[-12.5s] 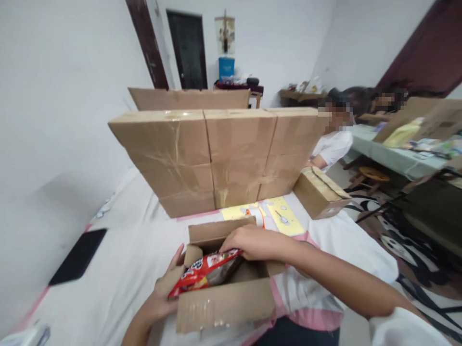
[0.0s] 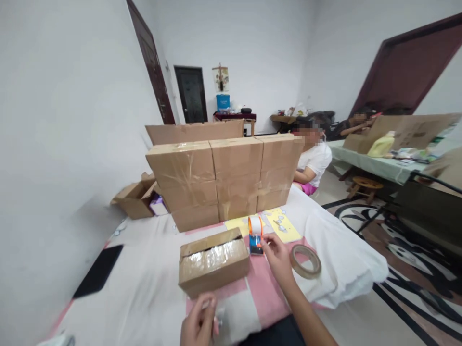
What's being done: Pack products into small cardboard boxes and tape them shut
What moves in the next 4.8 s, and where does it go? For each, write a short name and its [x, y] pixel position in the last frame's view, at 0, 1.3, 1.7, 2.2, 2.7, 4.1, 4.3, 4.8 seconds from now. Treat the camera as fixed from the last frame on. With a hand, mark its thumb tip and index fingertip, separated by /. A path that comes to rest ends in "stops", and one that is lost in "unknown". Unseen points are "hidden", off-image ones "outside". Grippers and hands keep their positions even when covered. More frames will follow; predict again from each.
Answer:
small taped cardboard box: [214, 261] [209, 258] [208, 257] [215, 254] [217, 253] [211, 262] stops
left hand: [216, 295]/[217, 299] [213, 281]/[212, 257] [214, 278]/[217, 259] [213, 271]/[216, 258] [211, 272]/[215, 257] [198, 279]/[203, 265] [198, 280]/[203, 267] [221, 295]/[210, 264]
right hand: [261, 241]/[261, 241] [209, 246]/[213, 249] [216, 242]/[221, 238] [285, 216]/[284, 215] [285, 215]/[283, 216] [239, 274]/[233, 247] [239, 277]/[232, 255] [237, 283]/[236, 254]

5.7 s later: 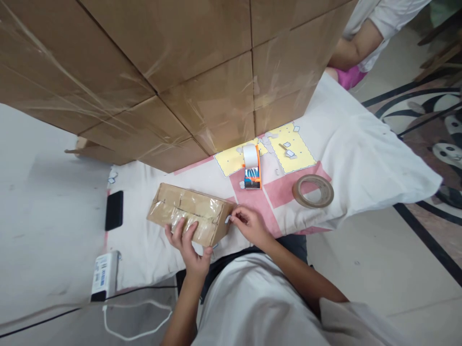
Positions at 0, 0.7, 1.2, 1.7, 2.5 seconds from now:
left hand: [210, 248]/[197, 223] [210, 248]/[197, 224] [208, 248]/[197, 225] [222, 232]/[204, 226] [219, 231]/[200, 236]
right hand: [230, 218]/[231, 220] [228, 218]/[230, 221] [229, 220]/[227, 202] [226, 225]/[225, 209] [224, 227]/[225, 209]

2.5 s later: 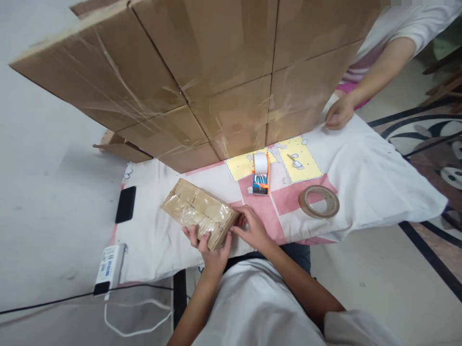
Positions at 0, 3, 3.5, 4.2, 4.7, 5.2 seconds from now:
small taped cardboard box: [200, 213] [199, 204] [245, 189] [352, 154] [370, 124] [362, 120]

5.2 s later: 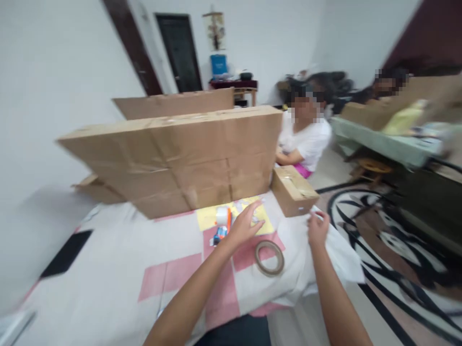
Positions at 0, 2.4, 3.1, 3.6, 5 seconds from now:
open cardboard box with tabbed flaps: [100, 189] [36, 293] [46, 328] [35, 342] [1, 293]
purple tissue pack: hidden [159, 280] [226, 247] [132, 290] [154, 284]
left hand: [261, 222]/[261, 206] [134, 302]/[105, 297] [122, 330]/[121, 288] [128, 332]/[135, 276] [107, 326]/[107, 281]

